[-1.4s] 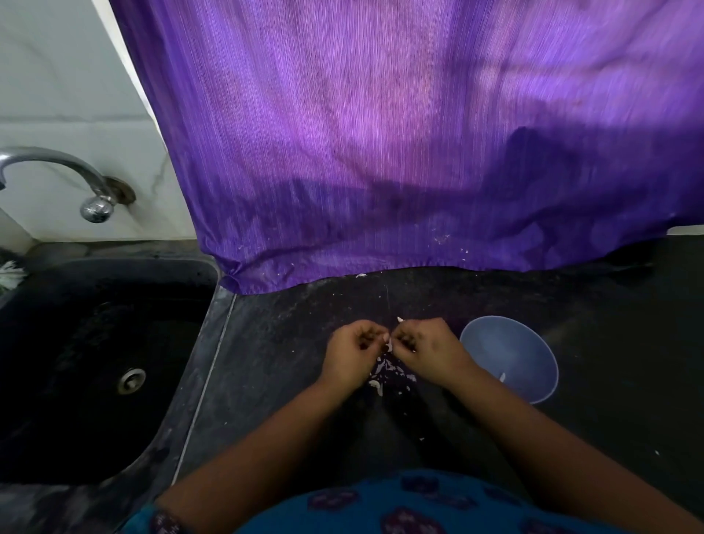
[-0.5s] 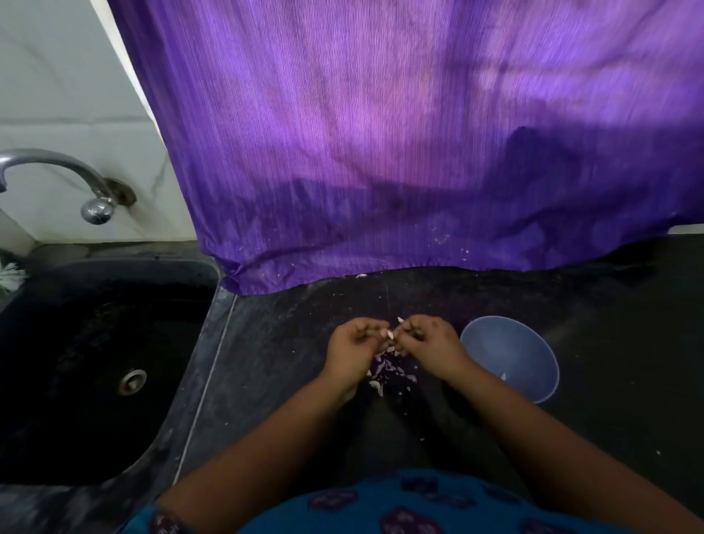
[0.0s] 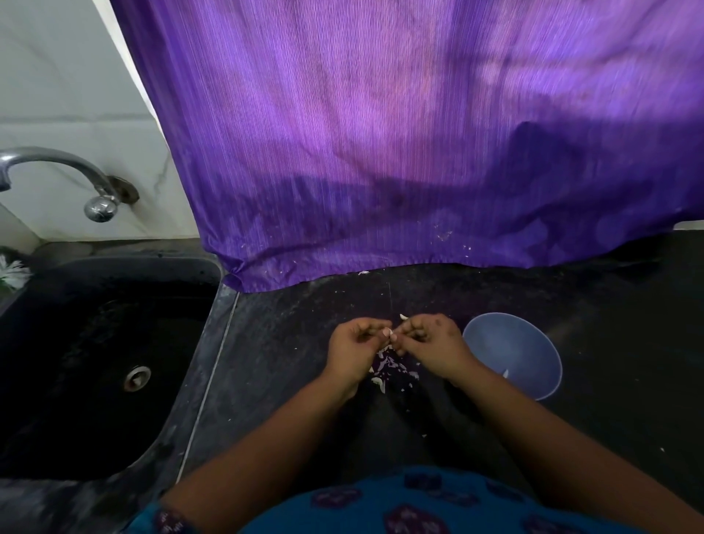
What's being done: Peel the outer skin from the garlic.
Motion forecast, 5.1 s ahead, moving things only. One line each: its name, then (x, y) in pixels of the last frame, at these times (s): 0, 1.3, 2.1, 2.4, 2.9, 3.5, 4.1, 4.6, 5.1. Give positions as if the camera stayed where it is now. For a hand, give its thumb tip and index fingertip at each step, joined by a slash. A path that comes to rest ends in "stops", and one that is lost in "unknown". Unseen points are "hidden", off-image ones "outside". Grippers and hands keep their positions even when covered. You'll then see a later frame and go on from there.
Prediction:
right hand: (394, 336)/(394, 338) (399, 341)/(397, 339) (387, 331)/(393, 314) (386, 332)/(390, 315) (384, 335)/(385, 321) (391, 326)/(390, 319) (392, 343)/(400, 346) (392, 329)/(392, 332) (390, 330)/(388, 329)

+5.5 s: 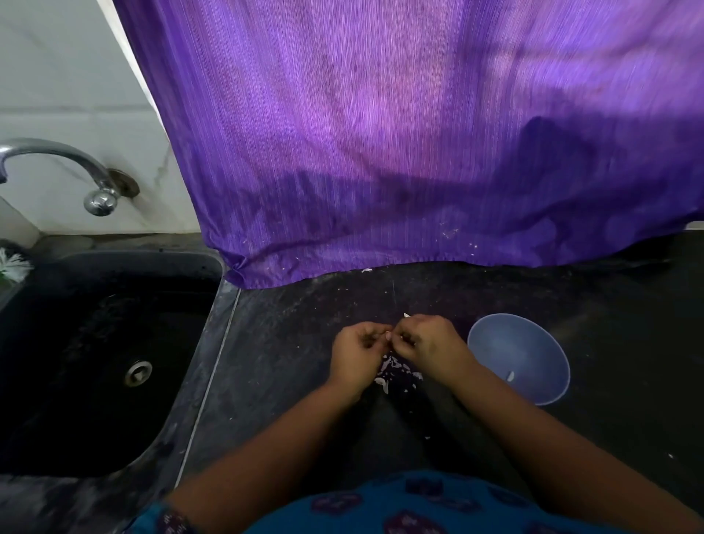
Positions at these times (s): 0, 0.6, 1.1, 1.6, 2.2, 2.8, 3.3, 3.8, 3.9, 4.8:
left hand: (388, 336)/(394, 331) (385, 329)/(391, 321) (387, 329)/(394, 320) (389, 333)/(394, 322) (387, 327)/(392, 320) (395, 334)/(400, 322) (391, 333)/(398, 323) (389, 335)/(396, 326) (390, 336)/(397, 327) (386, 331)/(390, 314)
right hand: (391, 335)/(396, 337) (403, 321)/(401, 338) (387, 331)/(391, 330) (393, 333)/(394, 332) (390, 332)/(389, 334) (397, 332)/(397, 334) (402, 324)/(397, 329) (395, 328)/(397, 327) (396, 329)/(396, 328) (403, 323)/(401, 332)

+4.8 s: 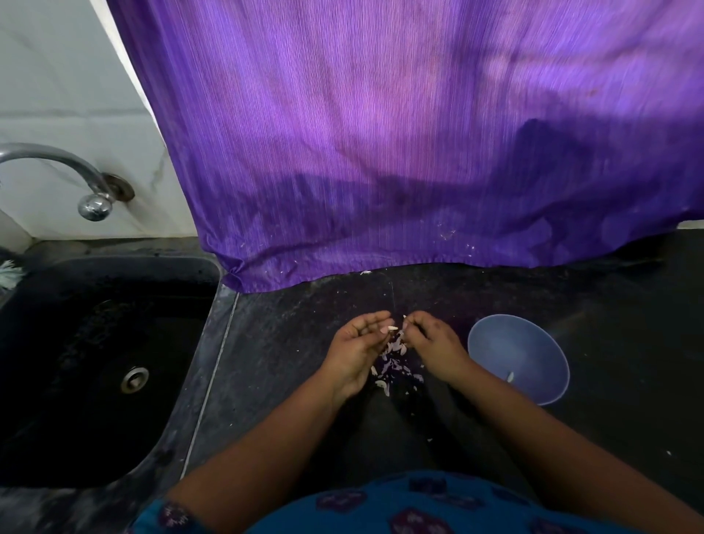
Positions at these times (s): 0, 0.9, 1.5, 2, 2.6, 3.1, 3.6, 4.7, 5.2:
small curved garlic clove: (393, 328) (394, 328) (391, 332) (397, 329) (485, 342) (499, 359) (513, 376) stops
left hand: (387, 333)/(391, 316) (394, 333)/(393, 326) (390, 337)/(392, 328) (390, 336)/(395, 333) (408, 355)/(409, 356) (377, 366)/(387, 355) (385, 365)/(379, 367) (394, 342)/(395, 343) (378, 349)/(377, 340)
right hand: (404, 325)/(401, 335) (395, 331)/(411, 313) (414, 324)/(403, 321) (399, 333)/(391, 322) (480, 345)/(475, 342) (470, 345)/(459, 356) (418, 346)/(404, 339) (410, 342)/(412, 337) (416, 352)/(409, 352)

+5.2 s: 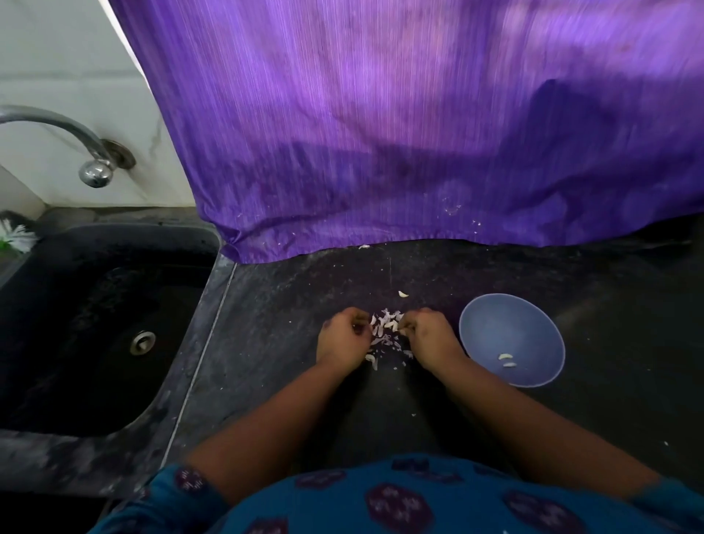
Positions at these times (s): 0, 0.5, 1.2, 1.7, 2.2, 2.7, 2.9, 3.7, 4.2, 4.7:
left hand: (367, 324)/(368, 314) (372, 328)/(373, 324) (385, 314)/(384, 306) (376, 315)/(382, 313) (381, 312)/(385, 311) (377, 313)/(383, 318) (377, 313)/(383, 317) (383, 315)/(391, 308) (379, 310)/(384, 307) (385, 313)/(392, 315)
right hand: (407, 328)/(400, 329) (408, 328)/(399, 329) (387, 318)/(382, 311) (377, 316)/(379, 306) (382, 311)/(380, 303) (378, 315)/(378, 310) (377, 314)/(381, 311) (389, 309)/(387, 309) (394, 312)/(399, 309) (388, 311)/(386, 308)

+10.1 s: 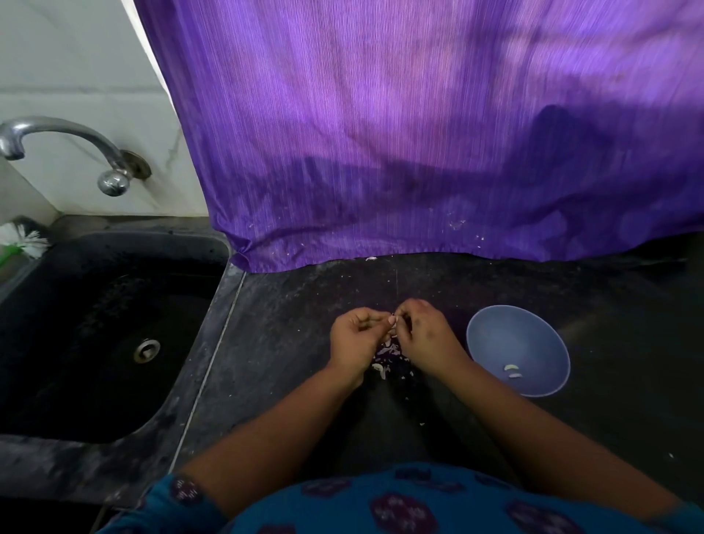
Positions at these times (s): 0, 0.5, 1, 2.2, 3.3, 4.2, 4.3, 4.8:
small pinkish garlic clove: (393, 319) (391, 317) (385, 317) (388, 322) (390, 321) (408, 328) (410, 329) (420, 332)
left hand: (393, 320)/(392, 319) (388, 321)/(390, 317) (382, 323)/(386, 314) (388, 326)/(386, 318) (384, 323)/(392, 324) (369, 320)/(375, 335) (379, 321)/(377, 345) (380, 326)/(375, 319)
right hand: (396, 316)/(397, 319) (395, 317)/(389, 322) (404, 305)/(394, 317) (388, 325)/(387, 318) (399, 314)/(392, 320) (416, 317)/(407, 324) (417, 319)/(413, 335) (417, 333)/(412, 329)

